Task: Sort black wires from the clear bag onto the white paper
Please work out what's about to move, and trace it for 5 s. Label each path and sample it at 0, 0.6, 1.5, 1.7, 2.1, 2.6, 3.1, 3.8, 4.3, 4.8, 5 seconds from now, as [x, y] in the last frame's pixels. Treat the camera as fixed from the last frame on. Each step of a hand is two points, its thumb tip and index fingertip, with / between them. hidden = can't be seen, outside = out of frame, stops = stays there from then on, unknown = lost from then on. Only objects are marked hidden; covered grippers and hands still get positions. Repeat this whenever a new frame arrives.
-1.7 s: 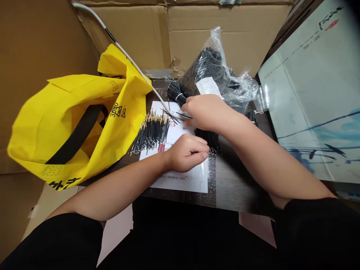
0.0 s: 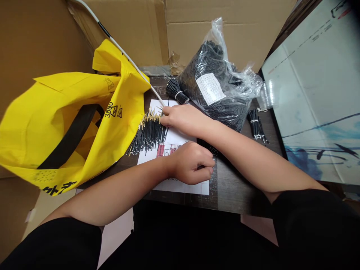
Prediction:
short black wire with gold terminal: hidden hidden [190, 106] [197, 112] [192, 116] [205, 122] [211, 153] [206, 155] [205, 146] [204, 126] [204, 125]
left hand: [210, 171]/[196, 169] [211, 168]/[197, 169] [190, 117]/[195, 122] [188, 116]/[192, 119] [196, 118]/[200, 121] [206, 126]/[209, 131] [213, 154]/[213, 158] [210, 157]/[206, 163] [212, 146]/[199, 155] [208, 129]/[211, 129] [208, 129]/[211, 128]
right hand: [170, 123]/[168, 125] [171, 124]/[169, 126] [200, 94]/[200, 101] [204, 101]/[206, 105] [192, 114]/[186, 110] [227, 72]/[225, 77] [232, 87]/[232, 85] [234, 89]/[235, 85] [232, 79]/[238, 75] [236, 66]/[229, 74] [214, 123]/[215, 125]

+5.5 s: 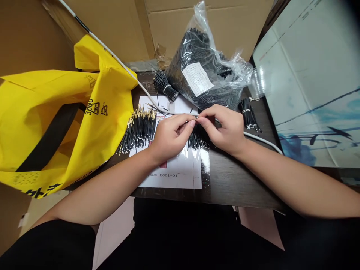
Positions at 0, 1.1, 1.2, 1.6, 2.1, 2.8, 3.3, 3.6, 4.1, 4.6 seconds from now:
short black wire with gold terminal: [192, 119] [193, 118] [193, 117] [193, 120] [196, 123] [190, 129] hidden hidden hidden hidden
left hand: [195, 124]/[198, 124] [195, 120]/[198, 121] [195, 120]/[198, 121] [195, 122]/[196, 127] [202, 128]/[197, 134] [190, 111]/[194, 115] [180, 103]/[192, 116] [191, 117]/[187, 138] [202, 166]/[182, 170] [200, 163]/[182, 167]
right hand: [200, 119]/[199, 121] [200, 122]/[190, 106] [199, 123]/[190, 107] [200, 122]/[188, 107] [199, 129]/[187, 110] [195, 131]/[196, 134] [210, 134]/[211, 139] [201, 126]/[213, 136] [158, 113]/[151, 116] [146, 115]/[150, 118]

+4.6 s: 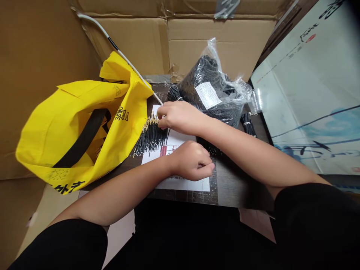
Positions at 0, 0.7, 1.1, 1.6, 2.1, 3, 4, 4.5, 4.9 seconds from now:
short black wire with gold terminal: [168, 135] [188, 127] [196, 125] [200, 122] [202, 130] [201, 126] [205, 127] [204, 130] [202, 131]
left hand: [211, 166]/[195, 169] [191, 113]/[192, 124] [196, 118]/[202, 119] [200, 125]/[205, 130] [205, 130]/[209, 135] [204, 128]/[208, 130] [206, 132]/[208, 132] [205, 134]/[204, 138] [206, 134]/[204, 139]
right hand: [163, 122]/[165, 124] [196, 135]/[187, 137] [219, 80]/[217, 81] [226, 94]/[230, 91] [228, 95]/[225, 93] [215, 117]/[206, 115] [213, 129]/[208, 130] [211, 131]/[206, 131] [211, 132]/[204, 131]

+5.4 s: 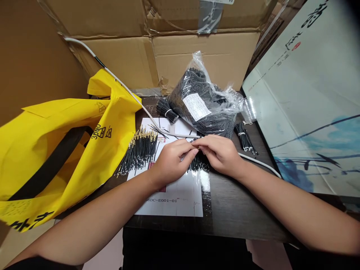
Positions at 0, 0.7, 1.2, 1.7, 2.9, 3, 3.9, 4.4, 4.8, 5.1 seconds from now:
short black wire with gold terminal: [195, 146] [192, 148] [194, 146] [194, 145] [186, 158] [186, 158] [204, 161] hidden hidden hidden
left hand: [196, 150]/[195, 156] [197, 153]/[196, 158] [196, 150]/[196, 154] [197, 147]/[198, 155] [188, 136]/[189, 130] [188, 137]/[191, 135] [185, 145]/[188, 157] [202, 175]/[189, 169] [200, 169]/[188, 167] [200, 168]/[187, 167]
right hand: [200, 148]/[192, 146] [197, 151]/[190, 146] [200, 146]/[198, 142] [201, 147]/[194, 134] [190, 153]/[192, 157] [190, 153]/[191, 159] [208, 158]/[213, 167] [205, 135]/[201, 134] [202, 140]/[200, 136] [202, 141]/[200, 136]

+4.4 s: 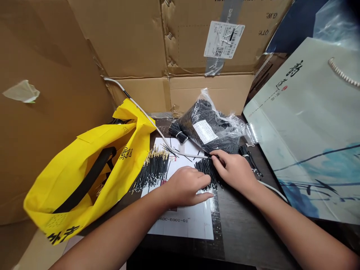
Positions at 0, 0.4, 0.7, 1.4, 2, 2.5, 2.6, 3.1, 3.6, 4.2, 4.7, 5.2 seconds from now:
left hand: [213, 195]/[200, 189] [211, 189]/[199, 186] [210, 187]/[198, 186] [211, 184]/[198, 184] [211, 183]/[198, 183] [214, 185]/[199, 183] [216, 190]/[200, 184] [215, 186]/[201, 184] [214, 186]/[200, 184] [213, 186]/[200, 184] [217, 191]/[200, 189] [213, 207]/[199, 208]
right hand: [214, 157]/[210, 154] [211, 160]/[208, 156] [211, 161]/[209, 156] [217, 159]/[210, 157] [217, 160]/[210, 159] [216, 161]/[210, 159] [215, 161]/[210, 159] [215, 160]/[210, 159] [213, 159]/[214, 162] [215, 160]/[210, 157] [213, 159]/[209, 156] [186, 154]/[180, 157]

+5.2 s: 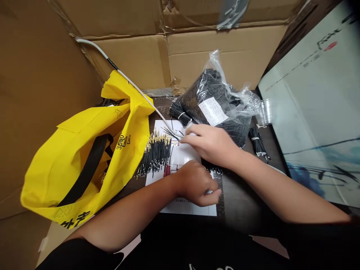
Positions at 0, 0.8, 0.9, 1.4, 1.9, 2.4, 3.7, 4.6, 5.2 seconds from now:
short black wire with gold terminal: hidden hidden hidden hidden hidden [177, 142] [197, 151] [197, 158] [204, 148]
left hand: [219, 192]/[204, 192] [220, 194]/[203, 194] [219, 194]/[202, 193] [217, 193]/[199, 190] [217, 193]/[198, 190] [215, 178]/[195, 179] [204, 149]/[198, 162] [202, 155]/[188, 164] [209, 152]/[209, 152]
right hand: [191, 141]/[183, 143] [166, 147]/[165, 148] [166, 148]/[165, 148] [166, 151]/[166, 151] [165, 153]/[165, 153] [181, 133]/[176, 137] [231, 100]/[228, 101] [236, 101]/[232, 102] [220, 140]/[219, 140]

